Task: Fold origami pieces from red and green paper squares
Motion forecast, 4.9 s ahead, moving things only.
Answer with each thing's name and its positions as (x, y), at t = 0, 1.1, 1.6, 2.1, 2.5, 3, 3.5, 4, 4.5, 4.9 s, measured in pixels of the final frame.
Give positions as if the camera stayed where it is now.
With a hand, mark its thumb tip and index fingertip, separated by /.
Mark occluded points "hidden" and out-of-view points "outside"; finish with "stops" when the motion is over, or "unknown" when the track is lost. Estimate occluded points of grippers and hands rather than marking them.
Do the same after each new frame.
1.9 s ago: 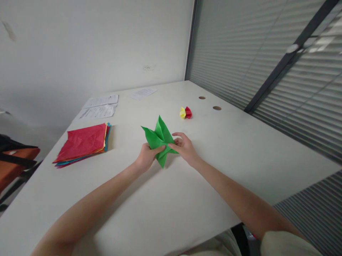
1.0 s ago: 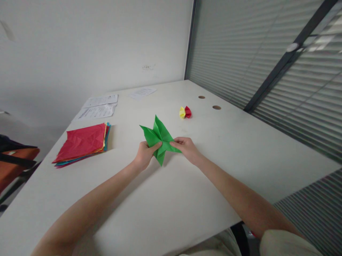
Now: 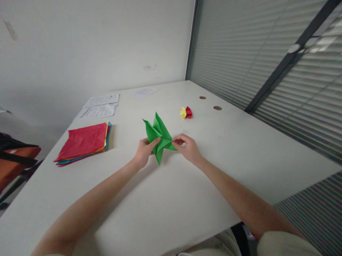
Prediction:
left hand: (161, 138)/(160, 142) (162, 140)/(160, 144) (160, 140)/(158, 142) (159, 140)/(157, 142) (160, 140)/(158, 143) (164, 142)/(162, 143) (165, 144)/(161, 144) stops
right hand: (173, 143)/(173, 143) (173, 144)/(173, 146) (171, 142)/(171, 143) (169, 145)/(169, 146) (171, 144)/(171, 143) (171, 146)/(170, 146) (167, 144)/(169, 142) (167, 146)/(169, 148) (167, 146)/(170, 149) (169, 144)/(173, 148)

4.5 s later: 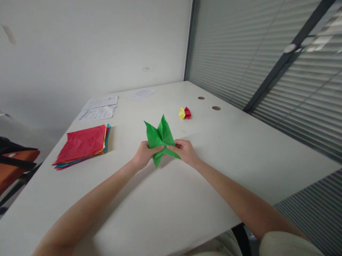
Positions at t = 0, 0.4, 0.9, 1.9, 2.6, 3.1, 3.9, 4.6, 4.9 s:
green origami piece: (161, 141) (162, 141) (165, 141) (164, 143) (164, 147) (164, 147) (166, 149) (166, 149) (163, 148)
left hand: (165, 147)/(164, 147) (163, 146)/(164, 148) (167, 153)/(166, 151) (163, 145)/(165, 149) (167, 153)/(165, 149) (168, 154)/(164, 151) (167, 151)/(166, 153) (167, 153)/(164, 153) (165, 151)/(162, 150)

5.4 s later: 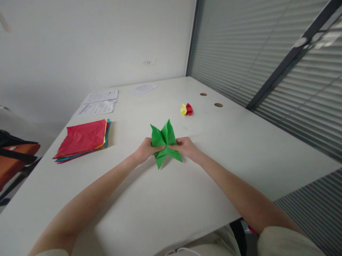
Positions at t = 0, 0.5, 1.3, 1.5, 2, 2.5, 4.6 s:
left hand: (167, 149)/(165, 146) (166, 150)/(164, 149) (164, 154)/(167, 149) (167, 147)/(165, 143) (164, 143)/(160, 141) (163, 142)/(160, 139) (160, 155)/(168, 148)
right hand: (167, 148)/(168, 146) (168, 146)/(169, 146) (169, 145)/(170, 145) (167, 147)/(169, 149) (175, 139)/(175, 144) (173, 145)/(177, 150) (169, 138)/(158, 140)

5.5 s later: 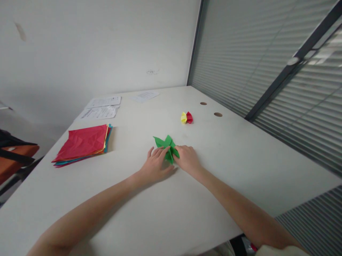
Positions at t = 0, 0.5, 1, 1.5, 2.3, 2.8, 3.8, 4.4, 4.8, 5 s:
green origami piece: (168, 149) (166, 149) (167, 154) (168, 154) (169, 151) (165, 149) (168, 154) (171, 156) (173, 158) (174, 159)
left hand: (171, 166)/(170, 147) (164, 161)/(168, 150) (164, 163)/(168, 159) (165, 163)/(167, 158) (164, 162)/(169, 155) (167, 160)/(161, 145) (175, 166)/(173, 152) (179, 176)/(172, 161) (180, 176)/(174, 163) (182, 180)/(174, 165)
right hand: (174, 154)/(175, 153) (170, 158)/(170, 156) (173, 158)/(173, 160) (171, 158)/(168, 158) (173, 158)/(172, 155) (172, 156)/(170, 154) (173, 157)/(173, 155) (175, 149)/(179, 154) (177, 153)/(181, 159) (176, 152)/(181, 158)

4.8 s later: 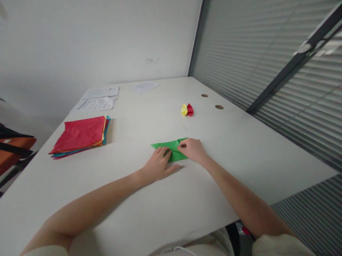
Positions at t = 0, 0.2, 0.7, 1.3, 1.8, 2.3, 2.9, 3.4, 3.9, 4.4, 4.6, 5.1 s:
green origami piece: (173, 150) (174, 151) (174, 152) (175, 153) (175, 154) (177, 156) stops
left hand: (180, 168)/(174, 155) (182, 172)/(174, 157) (182, 176)/(177, 154) (175, 156)/(178, 155) (178, 169)/(176, 155) (175, 167)/(175, 159) stops
right hand: (177, 145)/(180, 151) (176, 144)/(181, 151) (180, 146)/(180, 147) (179, 146)/(180, 147) (177, 144)/(181, 148) (177, 146)/(181, 148) (177, 146)/(180, 148) (177, 146)/(180, 148) (177, 146)/(180, 148) (173, 143)/(180, 146) (172, 139)/(180, 142) (175, 149)/(181, 148)

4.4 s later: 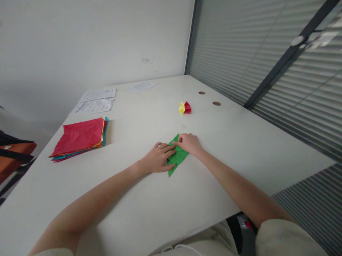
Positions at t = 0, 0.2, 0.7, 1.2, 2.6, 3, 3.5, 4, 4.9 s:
green origami piece: (176, 154) (177, 154) (175, 154) (175, 154) (174, 154) (172, 153) (172, 151) (172, 152) (170, 148)
left hand: (174, 166)/(178, 153) (174, 166)/(177, 153) (175, 166)/(176, 153) (175, 166)/(175, 153) (174, 166)/(174, 153) (167, 152)/(171, 148) (166, 153)/(169, 147) (166, 154)/(172, 151) (165, 152)/(168, 147)
right hand: (171, 141)/(179, 144) (171, 138)/(179, 140) (174, 147)/(180, 146) (179, 149)/(184, 148) (180, 148)/(172, 151) (178, 152)/(169, 151) (187, 142)/(183, 144) (173, 151)/(168, 150) (173, 148)/(168, 144)

